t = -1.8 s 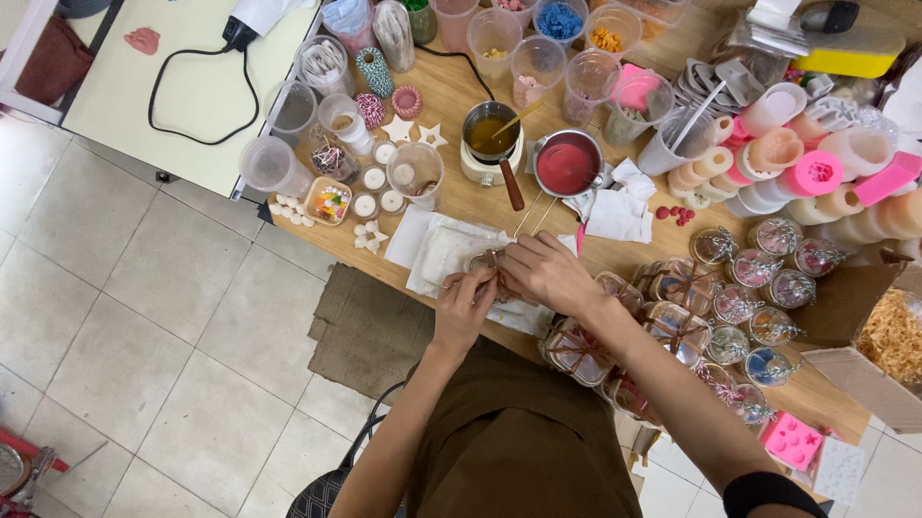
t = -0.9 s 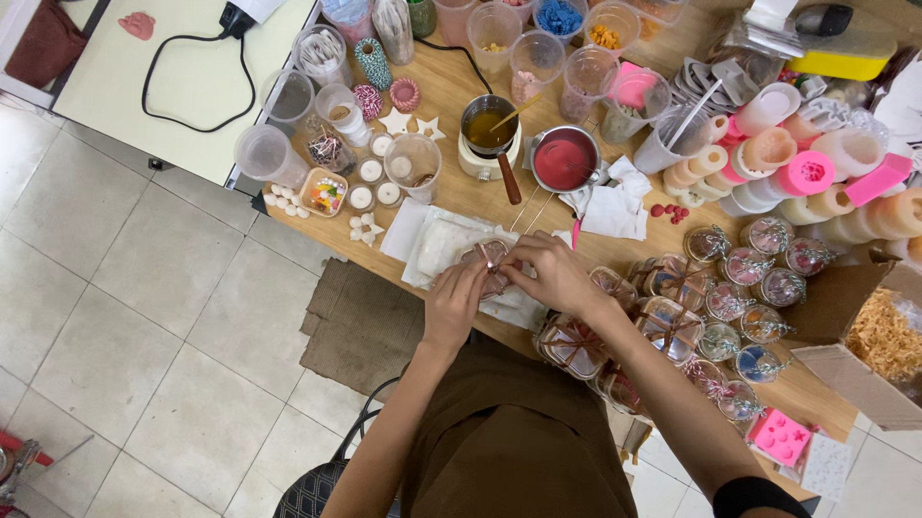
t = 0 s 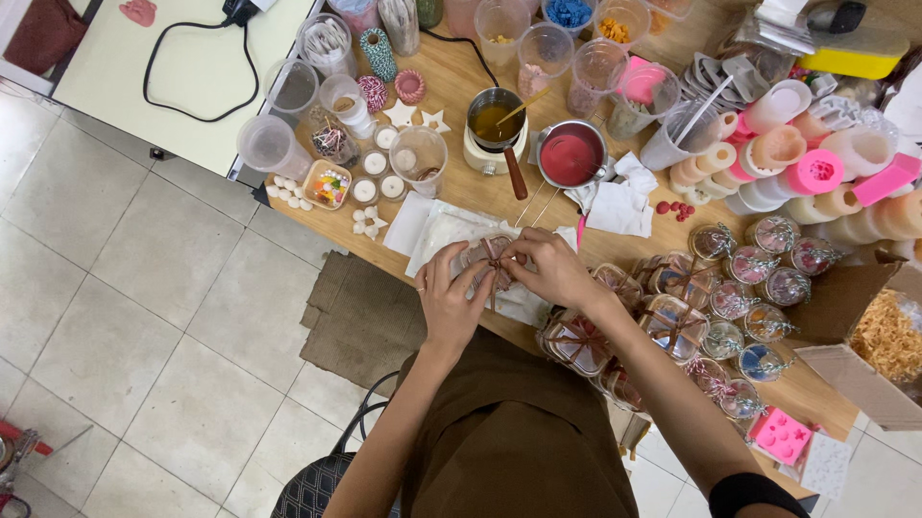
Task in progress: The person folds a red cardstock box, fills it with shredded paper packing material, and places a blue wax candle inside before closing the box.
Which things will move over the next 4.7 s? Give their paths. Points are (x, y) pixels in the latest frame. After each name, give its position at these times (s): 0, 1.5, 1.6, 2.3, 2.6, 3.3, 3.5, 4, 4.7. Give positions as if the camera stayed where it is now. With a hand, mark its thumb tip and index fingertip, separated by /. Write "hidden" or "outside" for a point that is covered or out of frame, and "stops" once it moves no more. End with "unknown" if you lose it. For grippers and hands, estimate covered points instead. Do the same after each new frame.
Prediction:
left hand: (491, 275)/(483, 262) (491, 278)/(480, 267) (491, 283)/(481, 264) (483, 277)/(480, 272) (482, 277)/(477, 271) (490, 273)/(488, 275) (494, 268)/(490, 273) (491, 262)/(494, 253) (495, 263)/(501, 255)
right hand: (509, 264)/(509, 257) (505, 303)/(521, 280) (505, 302)/(521, 283) (522, 261)/(524, 257) (511, 249)/(518, 245) (510, 248)/(518, 248) (511, 249)/(519, 246) (517, 259)/(516, 259) (513, 254)/(509, 251)

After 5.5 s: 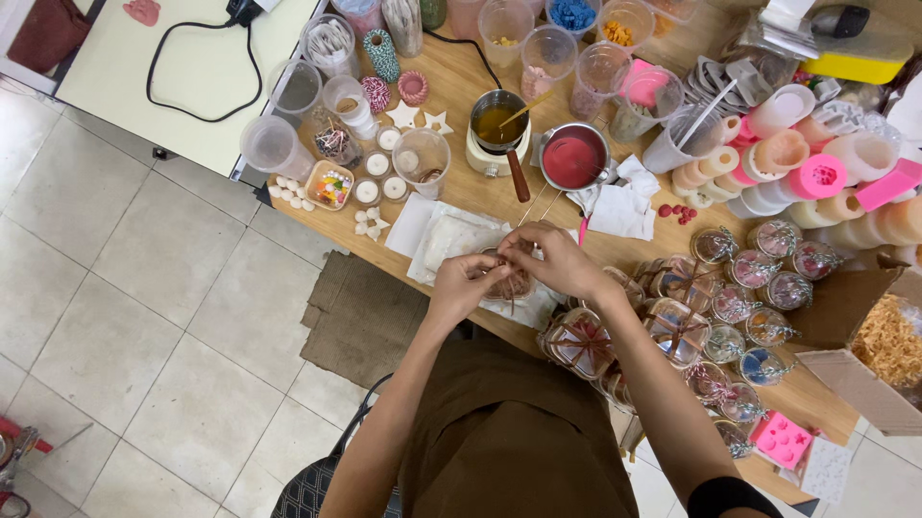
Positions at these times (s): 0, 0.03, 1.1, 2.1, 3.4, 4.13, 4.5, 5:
left hand: (506, 270)/(507, 269) (505, 270)/(506, 269) (504, 267)/(502, 267) (504, 282)/(486, 268) (497, 281)/(495, 269) (496, 280)/(494, 271) (486, 279)/(482, 278) (485, 283)/(479, 282)
right hand: (510, 258)/(504, 250) (511, 259)/(504, 251) (518, 270)/(519, 260) (517, 283)/(511, 271) (516, 269)/(512, 259) (516, 275)/(517, 266) (524, 268)/(528, 262) (529, 269)/(534, 262)

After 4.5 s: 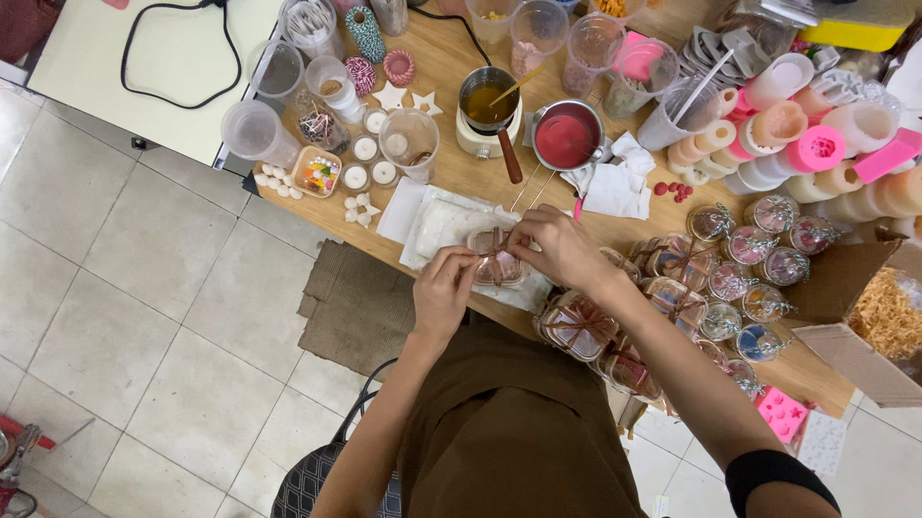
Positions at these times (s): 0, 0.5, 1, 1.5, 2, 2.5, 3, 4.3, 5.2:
clear square box tied with brown ribbon: (497, 258) (496, 256) (499, 256) (495, 260) (613, 253) (610, 271) (610, 274) (621, 288) (621, 288)
left hand: (476, 262)/(472, 262) (475, 267)/(469, 266) (458, 276)/(430, 254) (456, 289)/(432, 269) (521, 281)/(514, 256) (557, 283)/(555, 264) (555, 289)/(554, 274) (559, 229)/(567, 223) (603, 257)/(602, 241)
right hand: (515, 250)/(519, 243) (520, 250)/(526, 243) (506, 300)/(542, 213) (466, 294)/(515, 222) (576, 273)/(652, 212) (571, 289)/(646, 243) (587, 292)/(643, 234) (665, 206)/(688, 197) outside

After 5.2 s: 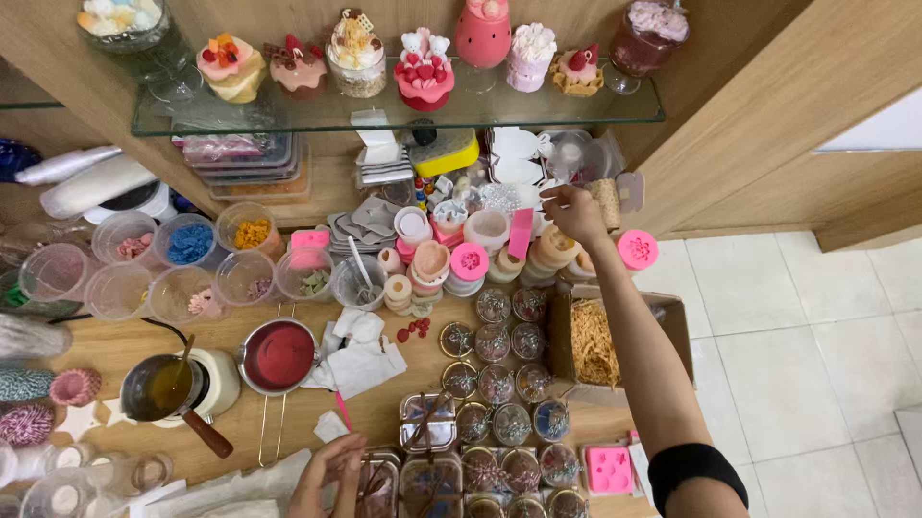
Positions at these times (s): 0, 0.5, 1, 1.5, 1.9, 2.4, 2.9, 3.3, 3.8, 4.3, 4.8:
plastic bag of white beads: (509, 199) (494, 208) (518, 196) (573, 157) (568, 159) (584, 157) stops
pink rectangular silicone mold: (520, 233) (520, 233) (520, 233) (520, 233) (520, 233) (520, 233) (520, 233) (520, 233) (520, 233) (530, 243) (544, 226)
red and white cardstock box: (516, 161) (516, 161) (516, 161) (516, 161) (516, 161) (516, 161) (508, 175) (508, 174) (512, 170) (524, 185) (524, 185)
left hand: (351, 459)/(350, 440) (357, 487)/(349, 468) (379, 479)/(368, 458) (392, 480)/(377, 454) (396, 483)/(377, 455) (401, 477)/(385, 449) (396, 476)/(385, 449) (396, 475)/(385, 449) (398, 480)/(387, 452) (415, 486)/(407, 455) (419, 484)/(410, 449)
right hand: (548, 204)/(543, 195) (508, 222)/(501, 196) (519, 192)/(529, 184) (590, 131)/(607, 128) (574, 150)/(596, 121) (524, 202)/(521, 185) (523, 204)/(534, 194) (522, 207)/(529, 191) (515, 211)/(534, 181) (521, 266)/(536, 209) (538, 242)/(554, 197)

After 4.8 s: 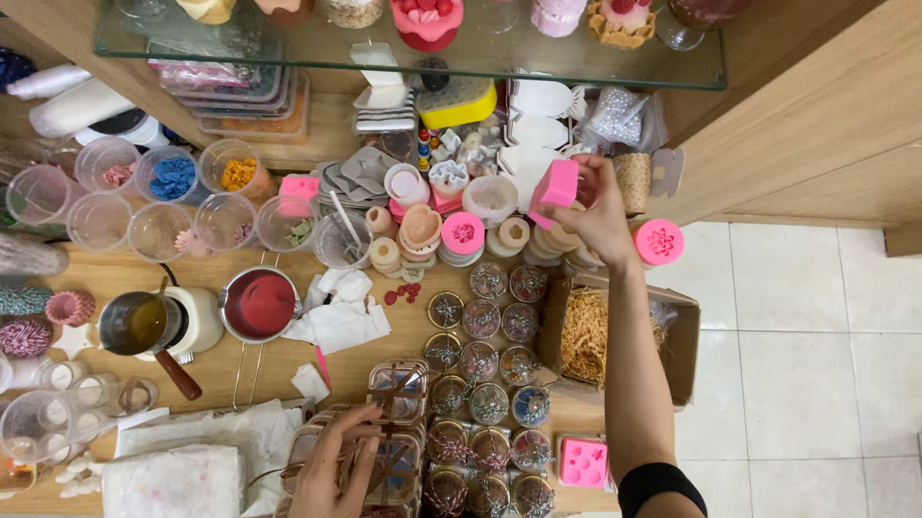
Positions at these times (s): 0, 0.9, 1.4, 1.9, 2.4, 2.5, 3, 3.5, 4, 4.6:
pink rectangular silicone mold: (555, 193) (612, 224) (624, 224) stops
red and white cardstock box: (539, 132) (539, 132) (539, 132) (542, 149) (560, 138) (566, 141) (499, 266) outside outside outside
left hand: (369, 443)/(367, 406) (384, 443)/(381, 405) (376, 452)/(371, 416) (377, 452)/(373, 414) (379, 451)/(376, 413) (380, 450)/(377, 414) (387, 441)/(381, 402) (207, 384)/(273, 366) outside/(102, 387) outside/(80, 316)
right hand: (545, 210)/(574, 159) (584, 259)/(605, 185) (556, 192)/(577, 171) (561, 187)/(582, 171) (612, 140)/(619, 146) (627, 136)/(640, 143) (630, 208)/(653, 211) (441, 365)/(447, 355) (228, 436)/(230, 424) outside/(155, 370)

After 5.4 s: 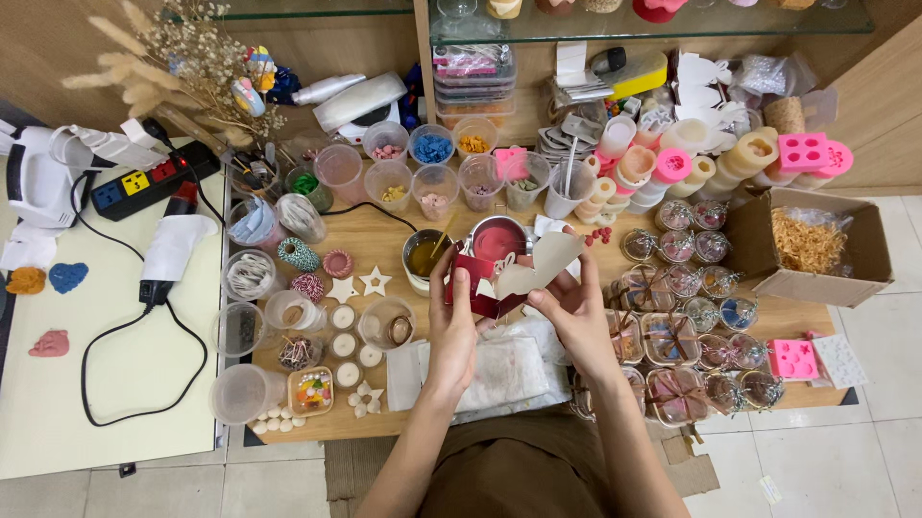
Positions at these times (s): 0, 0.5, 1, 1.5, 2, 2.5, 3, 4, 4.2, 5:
left hand: (459, 271)/(456, 247) (490, 276)/(475, 246) (503, 283)/(487, 255) (506, 281)/(492, 251) (508, 285)/(489, 250) (525, 307)/(495, 251) (530, 321)/(504, 273) (504, 317)/(479, 297) (507, 315)/(483, 294) (462, 284)/(465, 267)
right hand: (531, 294)/(565, 231) (545, 322)/(568, 223) (532, 279)/(543, 229) (532, 277)/(516, 239) (521, 285)/(530, 259) (536, 299)/(549, 291) (536, 313)/(556, 297) (526, 333)/(531, 325) (530, 329)/(538, 307) (534, 319)/(535, 256)

